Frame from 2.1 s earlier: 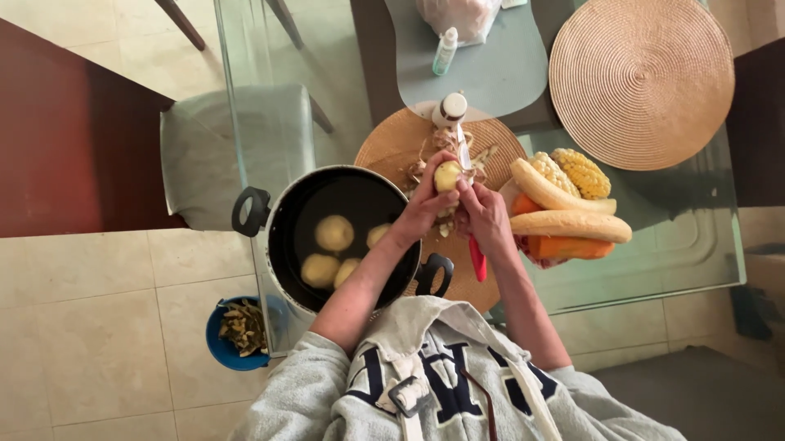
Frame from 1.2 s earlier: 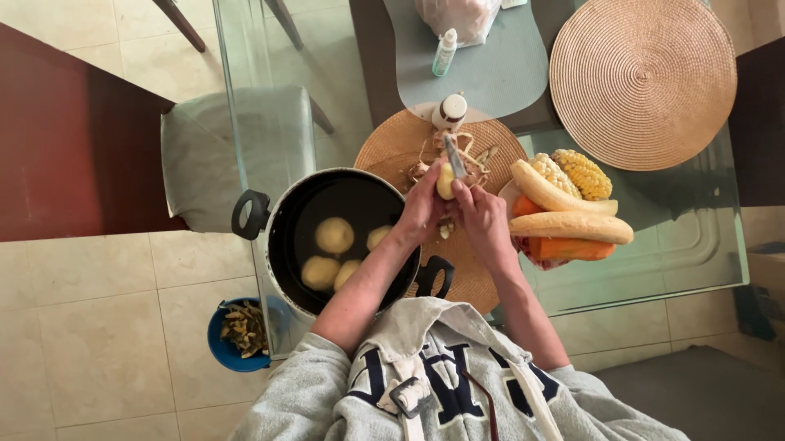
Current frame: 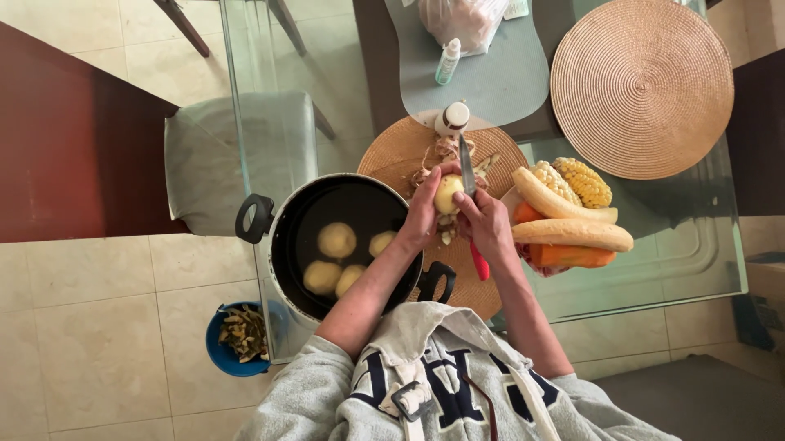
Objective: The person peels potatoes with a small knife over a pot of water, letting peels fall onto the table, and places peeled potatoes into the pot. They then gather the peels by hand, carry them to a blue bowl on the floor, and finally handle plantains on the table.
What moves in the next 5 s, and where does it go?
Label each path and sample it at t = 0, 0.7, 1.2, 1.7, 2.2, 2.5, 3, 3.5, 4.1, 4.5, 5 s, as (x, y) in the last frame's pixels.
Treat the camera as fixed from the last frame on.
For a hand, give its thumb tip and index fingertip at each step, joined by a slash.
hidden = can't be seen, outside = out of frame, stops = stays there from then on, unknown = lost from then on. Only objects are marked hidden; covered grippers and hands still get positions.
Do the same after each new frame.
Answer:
left hand: (433, 168)/(461, 169) (432, 161)/(463, 174) (417, 151)/(455, 167) (422, 155)/(457, 168) (417, 146)/(453, 160) (426, 150)/(463, 163) (421, 152)/(463, 170) (430, 151)/(465, 172) (447, 158)/(467, 177) (450, 159)/(468, 174) (439, 159)/(464, 178)
right hand: (459, 193)/(458, 207) (455, 196)/(460, 211) (463, 198)/(454, 223) (470, 189)/(463, 205) (460, 195)/(456, 205) (456, 194)/(460, 210) (464, 194)/(448, 214) (469, 188)/(464, 196) (466, 196)/(466, 210) (473, 193)/(468, 218) (462, 198)/(464, 207)

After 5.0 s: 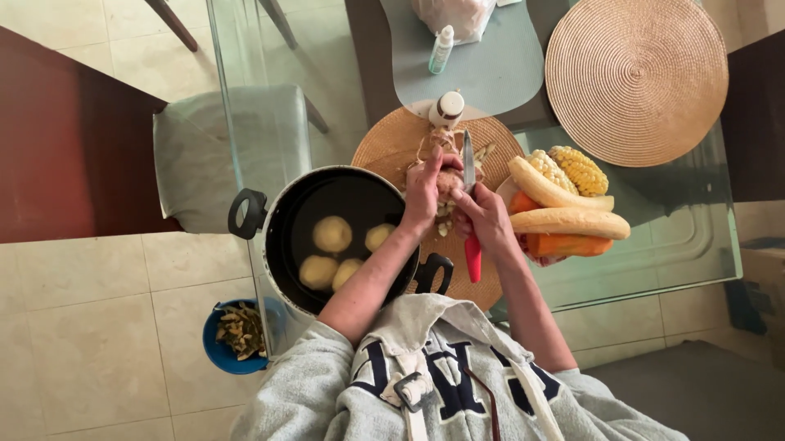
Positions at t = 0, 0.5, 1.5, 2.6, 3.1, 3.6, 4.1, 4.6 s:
left hand: (434, 150)/(459, 170) (424, 149)/(455, 163) (422, 160)/(448, 169) (460, 173)/(450, 157) (458, 183)/(453, 157) stops

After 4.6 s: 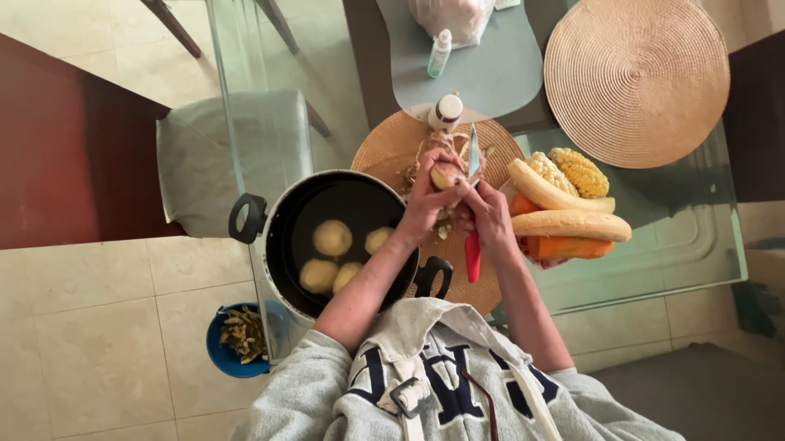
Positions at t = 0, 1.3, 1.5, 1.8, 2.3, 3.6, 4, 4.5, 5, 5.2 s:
left hand: (464, 188)/(451, 160) (450, 176)/(451, 160) (460, 184)/(457, 159) (462, 187)/(458, 160) (456, 183)/(457, 161) (456, 186)/(455, 158) (468, 195)/(455, 152) (467, 187)/(452, 148) (437, 158)/(450, 161) (450, 171)/(447, 164)

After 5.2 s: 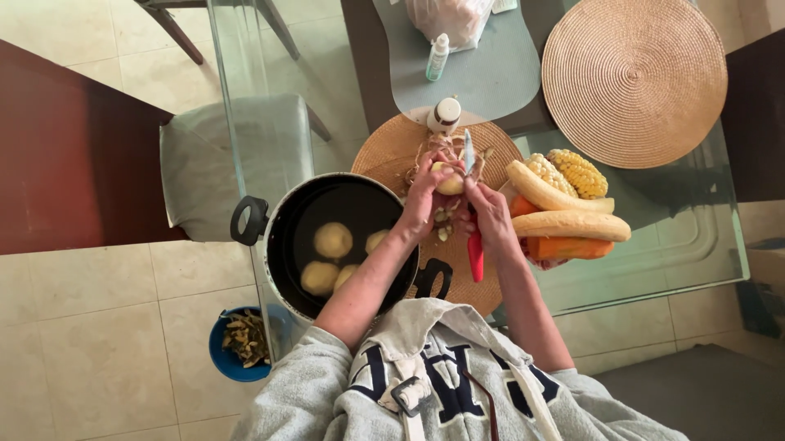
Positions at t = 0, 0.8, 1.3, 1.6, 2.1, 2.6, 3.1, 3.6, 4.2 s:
left hand: (448, 170)/(445, 163) (457, 178)/(454, 158) (458, 174)/(458, 161) (451, 168)/(457, 159) (445, 168)/(456, 163) (447, 174)/(456, 150) (471, 197)/(454, 153) (466, 187)/(455, 153) (461, 187)/(459, 148)
right hand: (470, 180)/(458, 195) (468, 179)/(464, 206) (464, 180)/(463, 199) (469, 180)/(459, 204) (461, 180)/(462, 197) (468, 176)/(471, 205) (474, 175)/(470, 203) stops

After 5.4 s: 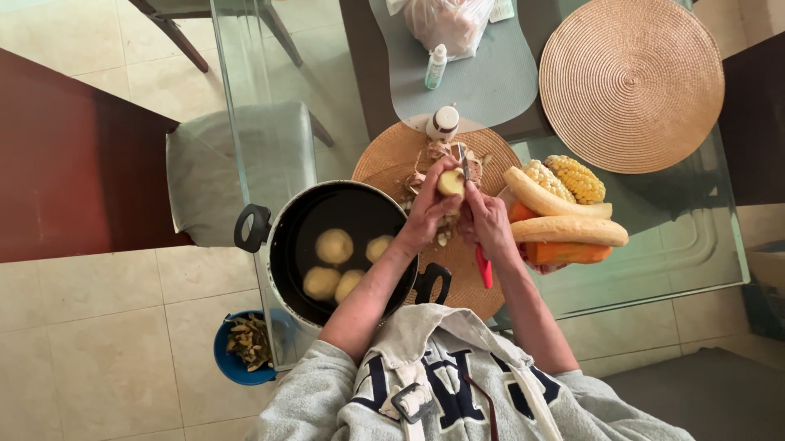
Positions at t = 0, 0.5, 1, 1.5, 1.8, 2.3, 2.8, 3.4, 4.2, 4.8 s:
red-handled knife: (475, 216) (472, 211) (474, 218) (473, 212) (474, 217) (469, 210) (461, 212) (477, 203) (515, 222) (518, 232)
left hand: (457, 199)/(456, 164) (459, 195)/(457, 163) (459, 205)/(458, 159) (467, 201)/(456, 157) (435, 182)/(449, 161) (454, 187)/(451, 164) (422, 170)/(446, 160) (417, 161)/(445, 164) (440, 162)/(448, 164) (449, 181)/(452, 188)
right hand: (474, 183)/(471, 214) (468, 185)/(463, 204) (472, 188)/(471, 212) (471, 184)/(469, 210) (468, 187)/(463, 211) (466, 185)/(462, 205) (451, 193)/(450, 213) (470, 185)/(467, 197) (489, 214)/(498, 217) (488, 225)/(506, 234)

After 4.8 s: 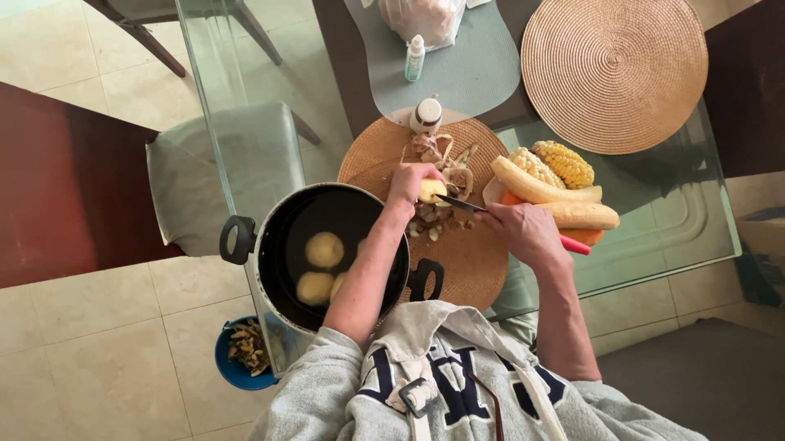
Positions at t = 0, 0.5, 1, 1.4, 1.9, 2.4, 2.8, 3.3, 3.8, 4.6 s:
potato: (432, 190) (429, 176) (425, 176) (427, 177) (429, 170) (440, 176) (442, 184) (435, 176) (427, 163) (419, 159)
red-handled knife: (509, 222) (494, 220) (482, 224) (485, 223) (467, 237) (464, 221) (461, 214) (471, 205) (472, 202) (461, 225)
left hand: (436, 174)/(440, 181) (429, 159)/(439, 162) (423, 158)/(434, 162) (427, 160)/(435, 163) (421, 154)/(434, 154) (427, 161)/(441, 159) (434, 167)/(446, 166) (422, 159)/(433, 158) (416, 151)/(419, 143) (415, 154)/(413, 139)
right hand: (478, 217)/(497, 224) (465, 210)/(478, 220) (456, 210)/(472, 224) (457, 211)/(471, 221) (451, 209)/(457, 236) (453, 200)/(454, 225) (455, 191)/(450, 216) (457, 193)/(455, 203) (463, 186)/(462, 212) (450, 194)/(454, 225)

